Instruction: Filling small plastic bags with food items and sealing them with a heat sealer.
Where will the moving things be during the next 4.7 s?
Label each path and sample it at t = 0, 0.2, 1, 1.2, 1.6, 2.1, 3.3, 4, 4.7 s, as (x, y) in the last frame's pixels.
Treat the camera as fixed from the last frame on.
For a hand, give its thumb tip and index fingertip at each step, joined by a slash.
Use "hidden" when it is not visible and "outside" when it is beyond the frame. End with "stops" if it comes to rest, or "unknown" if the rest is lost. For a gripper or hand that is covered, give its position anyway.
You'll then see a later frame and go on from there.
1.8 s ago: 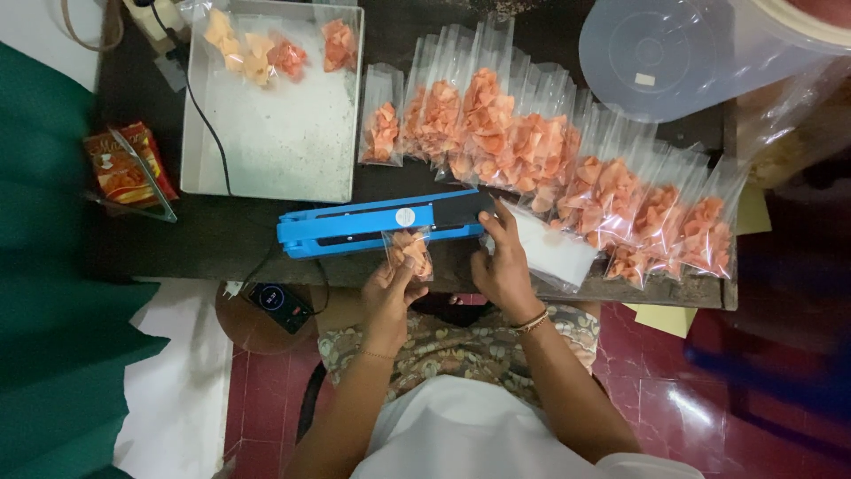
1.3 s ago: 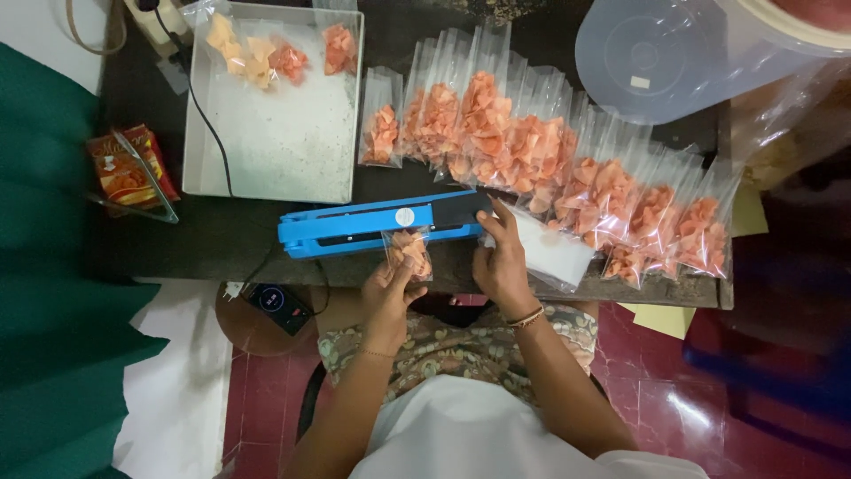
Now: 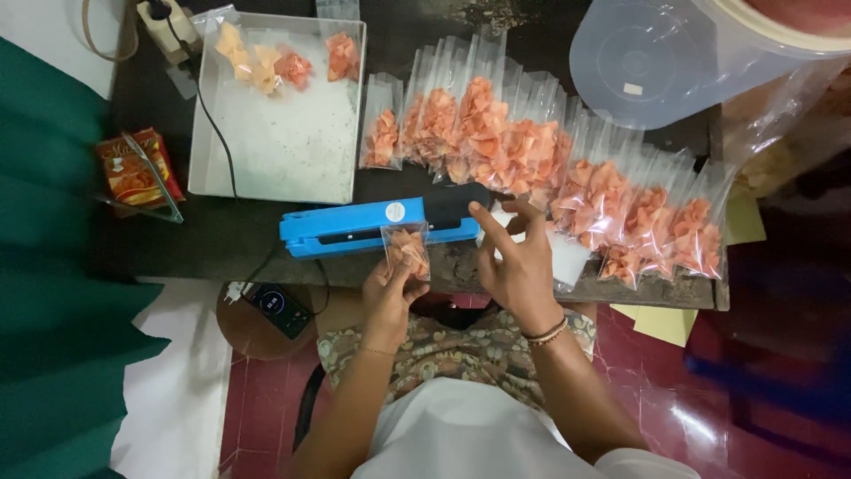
right hand: (498, 239)/(474, 206) (503, 226)/(488, 197) (502, 246)/(486, 243) (497, 247)/(480, 245) (487, 254)/(471, 250) (482, 231)/(477, 190) (483, 242)/(480, 206) (481, 236)/(481, 209) (486, 236)/(480, 201)

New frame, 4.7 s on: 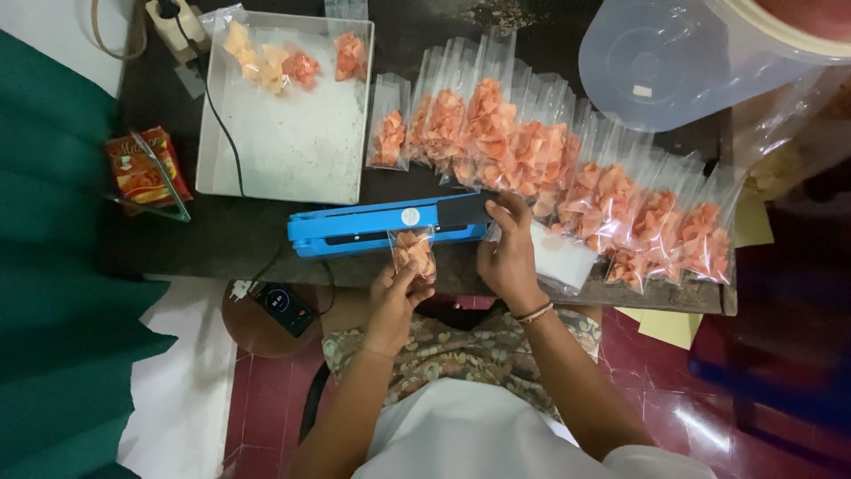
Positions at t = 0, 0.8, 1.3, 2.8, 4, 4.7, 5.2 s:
small clear bag of orange chips: (414, 254) (413, 259) (411, 258) (453, 286) (456, 302) (450, 304) (416, 308)
left hand: (418, 259)/(413, 265) (395, 240)/(415, 241) (393, 241)/(408, 244) (437, 279)/(443, 268) (459, 297)/(467, 299) (436, 297)/(450, 290) (403, 304)/(423, 293)
right hand: (493, 237)/(488, 202) (502, 260)/(512, 222) (500, 263)/(498, 236) (479, 265)/(490, 238) (469, 285)/(463, 275) (480, 294)/(474, 267) (503, 281)/(507, 254)

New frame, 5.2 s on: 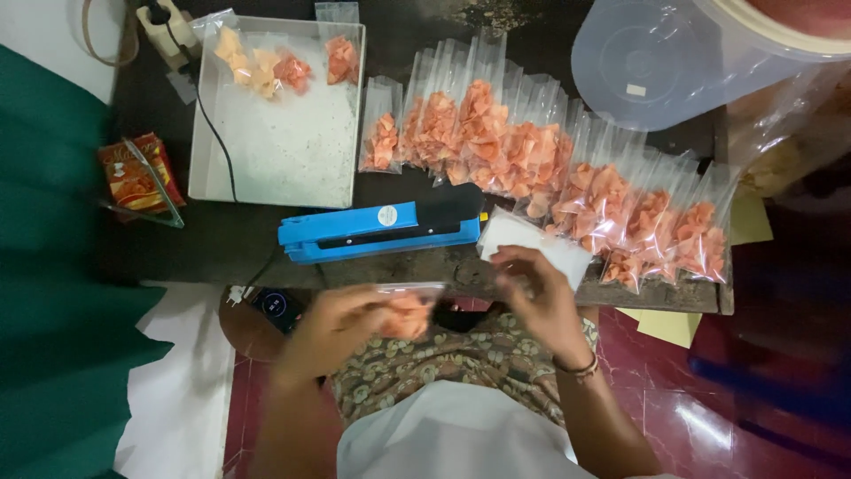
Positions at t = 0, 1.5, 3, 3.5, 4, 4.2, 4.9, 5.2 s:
small clear bag of orange chips: (406, 313) (250, 114) stops
small clear bag of orange chips: hidden (541, 229) (455, 314) (455, 296) (443, 296) (443, 296) (427, 287) (426, 286)
left hand: (391, 309)/(412, 297) (428, 312)/(430, 282) (431, 282)/(440, 279) (443, 280)/(445, 264) (432, 274)/(438, 277) (434, 272)/(441, 279) (411, 264)/(419, 267) (410, 265)/(419, 266)
right hand: (494, 283)/(497, 255) (539, 240)/(548, 222) (492, 283)/(479, 283) (477, 281)/(481, 257) (461, 281)/(465, 258) (461, 278)/(462, 274) (443, 272)/(444, 268) (440, 269)/(443, 271)

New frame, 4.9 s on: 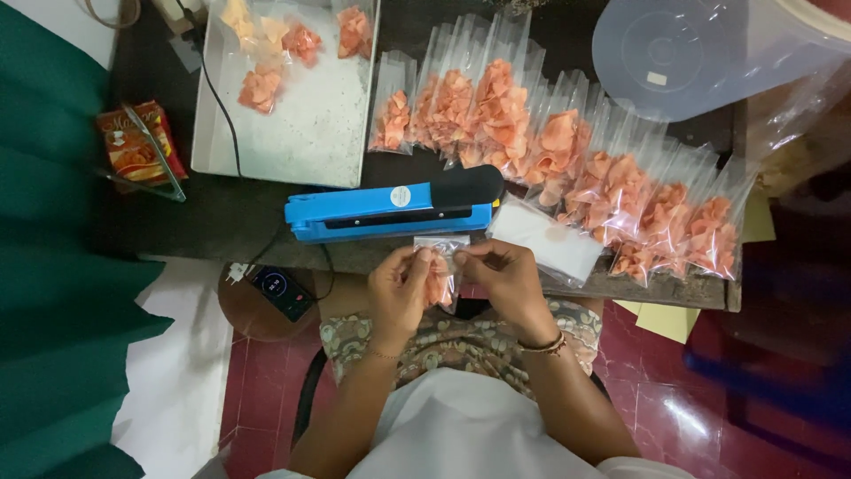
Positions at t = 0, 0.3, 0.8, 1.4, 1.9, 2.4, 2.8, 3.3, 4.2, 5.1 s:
small clear bag of orange chips: (437, 274) (437, 273) (437, 272) (434, 265) (417, 247) stops
left hand: (423, 250)/(431, 253) (421, 251)/(430, 252) (428, 249)/(434, 251) (428, 242)/(430, 270) (408, 220)/(414, 234) (411, 213)/(415, 233) (407, 214)/(413, 232) (408, 212)/(414, 226) (402, 240)/(408, 243) (434, 265)/(414, 256)
right hand: (454, 260)/(456, 256) (451, 257)/(454, 259) (441, 251)/(440, 253) (438, 251)/(442, 232) (450, 273)/(451, 253) (483, 236)/(485, 197) (502, 229)/(481, 186) (504, 232)/(482, 189) (497, 238)/(482, 194) (486, 243)/(482, 201)

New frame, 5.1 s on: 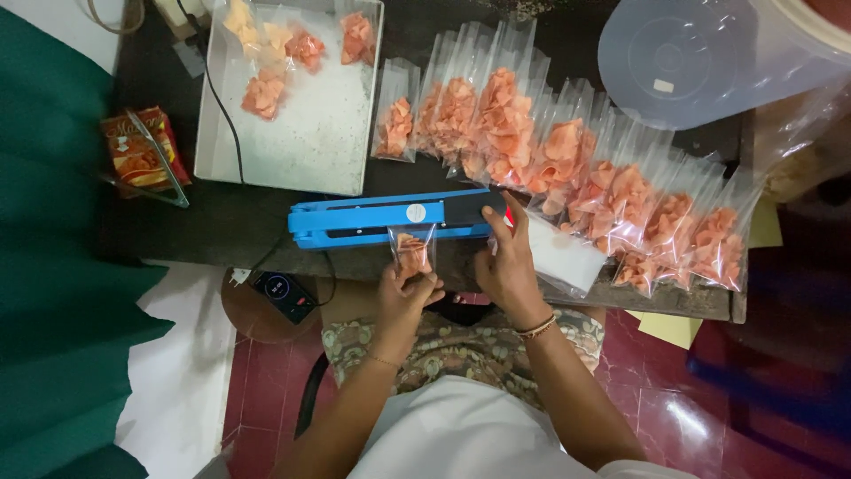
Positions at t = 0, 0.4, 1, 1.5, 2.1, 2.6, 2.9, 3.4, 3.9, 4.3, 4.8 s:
small clear bag of orange chips: (414, 254) (414, 253) (413, 254) (414, 256) (414, 255) (416, 262) (413, 260) (415, 259) (416, 265) (458, 296) (466, 302)
left hand: (435, 273)/(415, 263) (432, 272)/(415, 260) (431, 270)/(418, 263) (432, 271)/(420, 266) (422, 266)/(406, 250) (396, 241)/(420, 242) (400, 227)/(421, 238) (399, 224)/(420, 235) (398, 237)/(424, 251) (448, 276)/(457, 300) (457, 287)/(456, 316)
right hand: (487, 251)/(484, 210) (487, 250)/(483, 207) (487, 249)/(484, 207) (490, 247)/(484, 209) (495, 247)/(489, 202) (509, 260)/(538, 223) (489, 281)/(494, 252) (480, 286)/(474, 268) (478, 285)/(473, 270) (485, 272)/(474, 262) (477, 277)/(477, 260)

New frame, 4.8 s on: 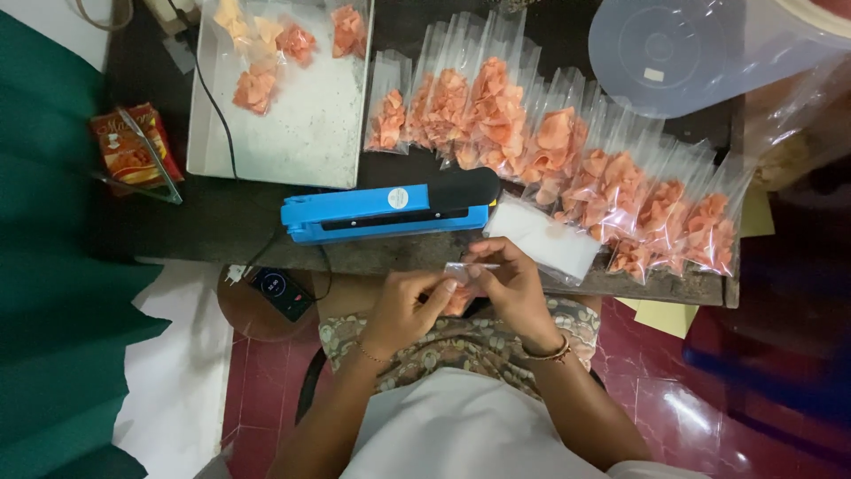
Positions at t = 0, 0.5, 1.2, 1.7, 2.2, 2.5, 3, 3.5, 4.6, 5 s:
small clear bag of orange chips: (460, 290) (461, 287) (461, 280) (458, 285) (369, 253) (261, 96) (300, 90) stops
small clear bag of orange chips: hidden hidden hidden hidden (624, 189) (624, 189) (624, 189) (626, 184) (505, 293) (487, 279)
left hand: (451, 275)/(450, 304) (462, 276)/(446, 309) (443, 272)/(448, 268) (446, 276)/(448, 272) (339, 255)/(341, 253) (222, 80)/(223, 65) (237, 10)/outside (239, 130)/(230, 109) (499, 275)/(505, 269) (478, 261)/(492, 258)
right hand: (471, 266)/(470, 249) (461, 276)/(466, 262) (476, 276)/(480, 262) (477, 277)/(474, 274) (484, 275)/(482, 258) (488, 277)/(482, 267) (515, 271)/(508, 262) (602, 181)/(658, 160) (514, 299)/(532, 267) (521, 263)/(518, 267)

